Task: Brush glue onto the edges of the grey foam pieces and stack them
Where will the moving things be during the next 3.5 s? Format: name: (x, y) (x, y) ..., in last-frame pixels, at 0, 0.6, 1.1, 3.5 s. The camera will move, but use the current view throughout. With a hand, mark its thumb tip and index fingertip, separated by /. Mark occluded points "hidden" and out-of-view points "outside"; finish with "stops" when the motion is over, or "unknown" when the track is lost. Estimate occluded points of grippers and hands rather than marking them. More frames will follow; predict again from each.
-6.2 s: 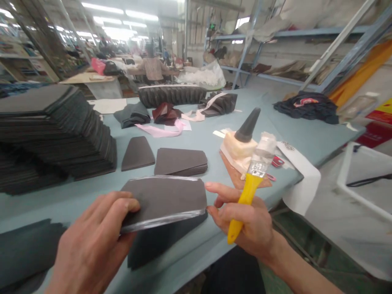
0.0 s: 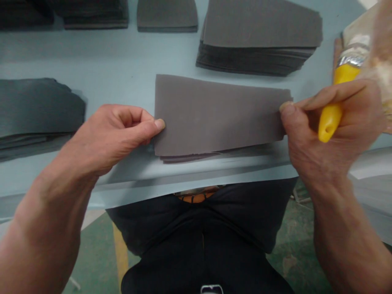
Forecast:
yellow-handled glue brush: (343, 82) (342, 84) (338, 83) (332, 87)
left hand: (166, 124)/(146, 141) (168, 127)/(143, 142) (167, 130)/(147, 147) (171, 132)/(150, 148)
right hand: (273, 112)/(297, 108) (282, 107)/(299, 110) (284, 106)/(304, 109) (277, 113)/(298, 110)

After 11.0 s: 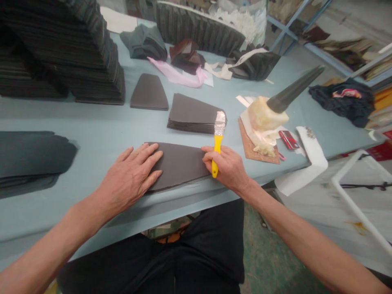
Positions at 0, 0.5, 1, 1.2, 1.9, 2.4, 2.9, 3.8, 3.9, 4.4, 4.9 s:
yellow-handled glue brush: (218, 143) (196, 146) (196, 145) (197, 145) (188, 148) (235, 134) (241, 122) (246, 119) (247, 119) (240, 119) (240, 119)
left hand: (158, 170)/(162, 154) (156, 171)/(161, 155) (176, 166)/(178, 148) (173, 167)/(175, 147) (170, 164)/(173, 147) (179, 137)/(180, 119) (211, 105)/(210, 107) unknown
right hand: (207, 158)/(203, 162) (181, 169)/(182, 165) (180, 168)/(182, 164) (178, 168)/(181, 165) (174, 167)/(178, 161) (216, 143)/(219, 142) (217, 128)/(226, 129) (220, 125)/(227, 129) (221, 125)/(228, 128) (216, 128)/(223, 125) (215, 129)/(223, 126)

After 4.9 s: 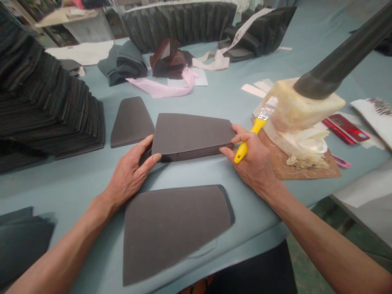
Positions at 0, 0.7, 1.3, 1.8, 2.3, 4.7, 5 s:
yellow-handled glue brush: (256, 128) (257, 129) (257, 127) (257, 128) (255, 129) (359, 198) (348, 258)
left hand: (159, 154)/(155, 136) (157, 155)/(153, 138) (172, 156)/(173, 142) (171, 157)/(170, 145) (168, 155)/(169, 147) unknown
right hand: (221, 149)/(231, 143) (221, 150)/(231, 144) (222, 149)/(230, 145) (223, 148)/(229, 145) (225, 146)/(229, 145) outside/(369, 204) unknown

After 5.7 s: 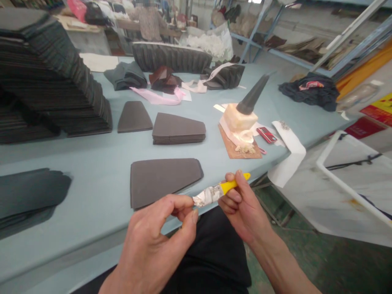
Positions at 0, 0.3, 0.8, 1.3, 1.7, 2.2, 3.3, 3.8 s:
yellow-handled glue brush: (222, 189) (222, 193) (219, 202) (210, 213) (228, 221) (218, 225) hidden (214, 223)
left hand: (184, 206)/(193, 215) (182, 213)/(189, 222) (178, 221)/(185, 228) (162, 225)/(171, 230) (160, 250)/(161, 278) (174, 249)/(181, 259) (146, 245)/(147, 253) (177, 242)/(184, 251)
right hand: (229, 173)/(227, 180) (231, 176)/(229, 185) (228, 182)/(226, 194) (224, 195)/(218, 207) (242, 200)/(236, 216) (229, 205)/(224, 220) unknown

